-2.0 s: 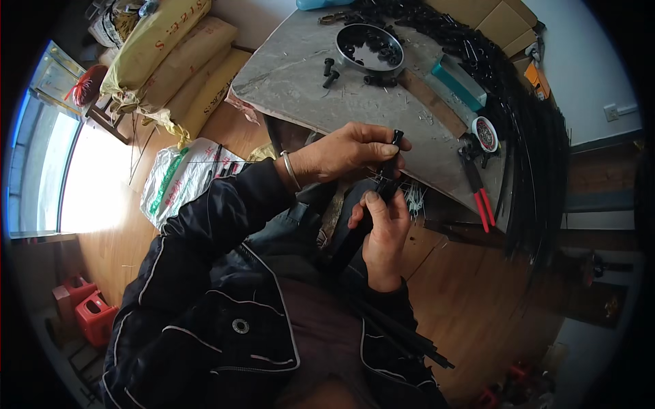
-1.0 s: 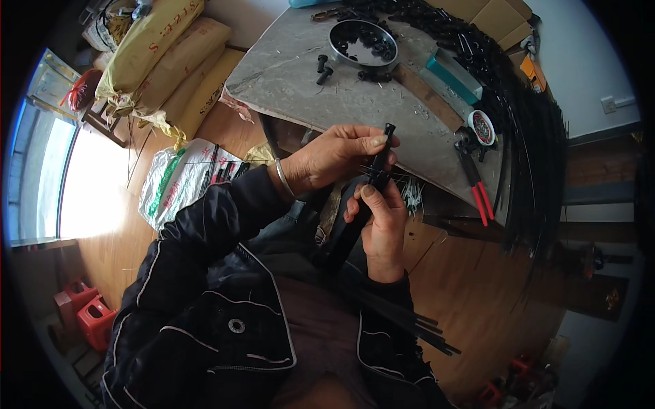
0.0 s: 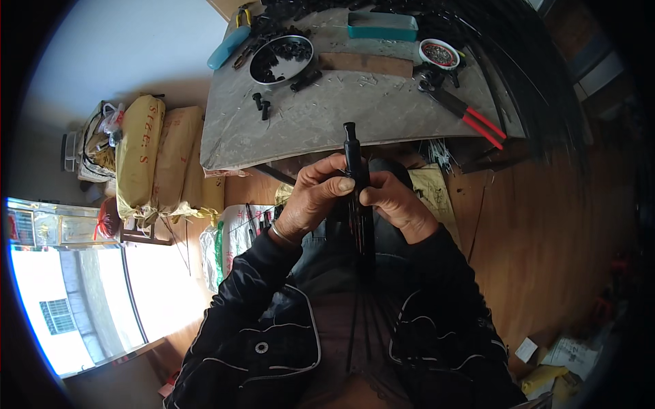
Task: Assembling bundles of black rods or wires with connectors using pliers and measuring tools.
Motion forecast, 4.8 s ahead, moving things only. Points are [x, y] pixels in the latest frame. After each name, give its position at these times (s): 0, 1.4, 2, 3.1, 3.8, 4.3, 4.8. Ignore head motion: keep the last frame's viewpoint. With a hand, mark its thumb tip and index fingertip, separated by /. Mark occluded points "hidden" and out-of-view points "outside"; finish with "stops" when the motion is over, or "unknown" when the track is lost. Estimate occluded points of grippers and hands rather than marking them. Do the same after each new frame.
bundle of black rods with connector: [361, 220] [345, 202] [350, 205] [350, 211] [346, 213] stops
left hand: [351, 182]/[358, 161] [345, 152]/[343, 140] [355, 166]/[349, 150] [351, 181]/[342, 159] [343, 179]/[337, 161] [343, 185]/[342, 166] [341, 179]/[347, 159]
right hand: [357, 195]/[348, 192] [347, 164]/[353, 143] [352, 178]/[350, 170] [354, 186]/[352, 192] [342, 190]/[340, 193] [340, 189]/[347, 200] [337, 194]/[350, 200]

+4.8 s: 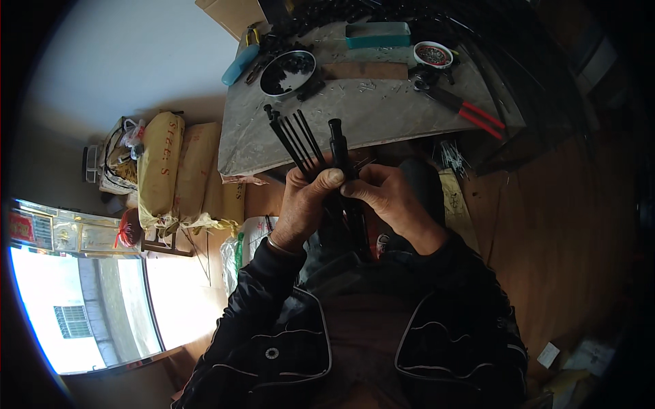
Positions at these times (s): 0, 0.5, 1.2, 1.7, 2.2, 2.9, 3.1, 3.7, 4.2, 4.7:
left hand: [342, 171]/[348, 154] [344, 173]/[348, 160] [341, 164]/[359, 154] [337, 163]/[364, 157] [331, 153]/[350, 149] [338, 157]/[356, 152] [337, 154]/[355, 150] [342, 155]/[358, 153] [342, 162]/[361, 156] [337, 158]/[352, 153]
right hand: [341, 188]/[355, 194] [351, 185]/[353, 188] [350, 187]/[364, 194] [344, 177]/[349, 157] [350, 183]/[354, 175] [350, 177]/[354, 183] [350, 174]/[356, 179] [356, 171]/[357, 180] [352, 178]/[358, 186] [347, 176]/[358, 159]

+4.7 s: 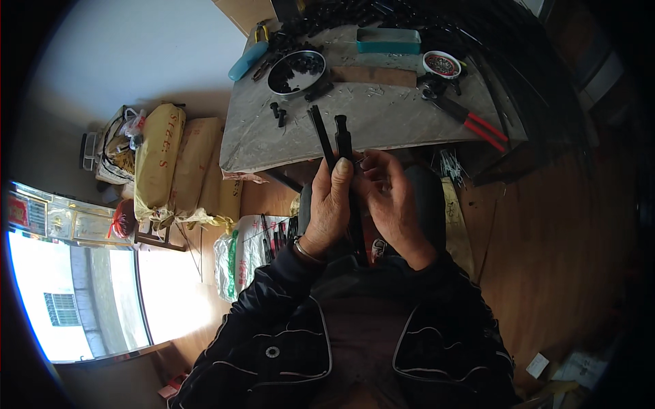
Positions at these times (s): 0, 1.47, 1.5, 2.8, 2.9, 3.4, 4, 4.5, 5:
red-handled pincers: [466, 119] [462, 115] [463, 115] [415, 183] [415, 181] [410, 183] [407, 208] [385, 237] [366, 248]
left hand: [344, 161]/[358, 157] [346, 165]/[360, 169] [346, 165]/[360, 169] [347, 154]/[362, 160] [349, 151]/[364, 156] [351, 152]/[361, 156] [354, 161]/[371, 172] [345, 164]/[367, 166] [341, 164]/[360, 179]
right hand: [352, 180]/[363, 163] [462, 124]/[470, 122] [468, 120]/[478, 118] [444, 189]/[442, 182] [442, 190]/[441, 184] [438, 195]/[433, 181] [427, 222]/[427, 208] [421, 247]/[407, 261] [404, 247]/[391, 268]

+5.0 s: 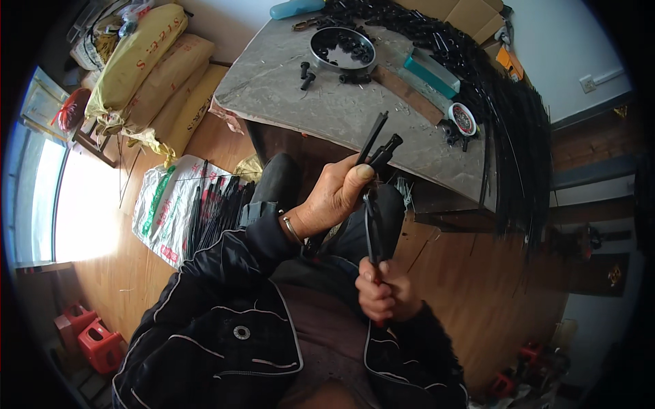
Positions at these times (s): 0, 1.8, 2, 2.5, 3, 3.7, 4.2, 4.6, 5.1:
bundle of black rods with connector: [346, 199] [351, 195] [352, 196] [357, 199] [359, 199] [346, 206] [356, 211] [361, 210] [355, 203]
red-handled pincers: [375, 256] [426, 212] [427, 215] [397, 253] [397, 258] [400, 248] [407, 262] [414, 246] [377, 260]
left hand: [369, 164]/[366, 182] [383, 171]/[378, 179] [390, 176]/[382, 178] [392, 178]/[385, 184] [383, 181]/[380, 190] [381, 228]/[374, 195] [390, 242]/[388, 202] [397, 252]/[395, 213] [375, 190]/[385, 206]
right hand: [387, 261]/[370, 277] [438, 224]/[448, 211] [439, 227]/[446, 211] [394, 269]/[398, 259] [403, 285]/[386, 275] [404, 268]/[393, 262] [413, 277]/[404, 273] [415, 269]/[415, 250] [385, 276]/[363, 291]

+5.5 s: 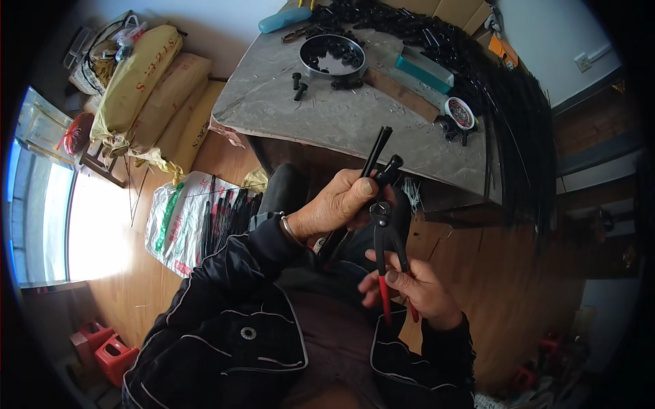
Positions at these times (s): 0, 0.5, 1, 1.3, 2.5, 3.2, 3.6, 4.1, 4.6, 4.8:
bundle of black rods with connector: [354, 204] [361, 204] [361, 184] [363, 180] [342, 197] [339, 206] [328, 196] stops
red-handled pincers: [392, 262] [391, 257] [473, 122] [458, 108] [411, 166] [399, 168] [394, 174] [384, 179] stops
left hand: [373, 181]/[391, 208] [378, 174]/[390, 217] [378, 148]/[389, 177] [383, 151]/[391, 180] [359, 160]/[376, 156] [355, 171]/[369, 185] [339, 155]/[363, 151] [343, 153]/[364, 149] stops
right hand: [391, 267]/[369, 256] [383, 256]/[379, 281] [469, 124]/[473, 121] [453, 109]/[458, 107] [396, 153]/[380, 165] [381, 152]/[374, 157] [373, 165]/[364, 168] [361, 169]/[353, 175] stops

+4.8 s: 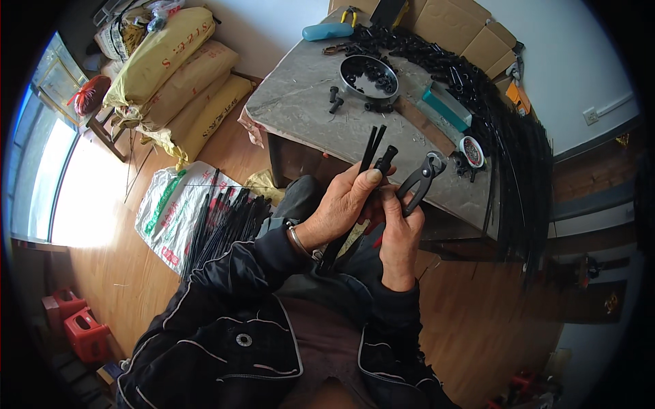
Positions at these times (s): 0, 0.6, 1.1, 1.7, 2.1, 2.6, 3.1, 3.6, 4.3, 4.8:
bundle of black rods with connector: [354, 207] [356, 212] [353, 207] [363, 210] [364, 211] [368, 206] [328, 114] [364, 223] [361, 239] [357, 240]
red-handled pincers: [406, 199] [412, 201] [394, 257] [407, 256] [413, 262] [416, 246] [436, 173] [443, 177] stops
left hand: [376, 170]/[390, 173] [378, 173]/[396, 191] [375, 161]/[387, 202] [384, 169]/[390, 212] [384, 166]/[391, 208] [393, 166]/[398, 198] [346, 72]/[344, 98] [287, 153]/[309, 170] [401, 210]/[402, 194] [387, 199]/[378, 206]
right hand: [389, 188]/[377, 194] [390, 190]/[387, 194] [379, 260]/[373, 258] [385, 251]/[380, 258] [398, 258]/[388, 260] [397, 238]/[400, 238] [421, 171]/[439, 164] [463, 261]/[445, 251] [359, 208]/[371, 202] [372, 212]/[378, 211]

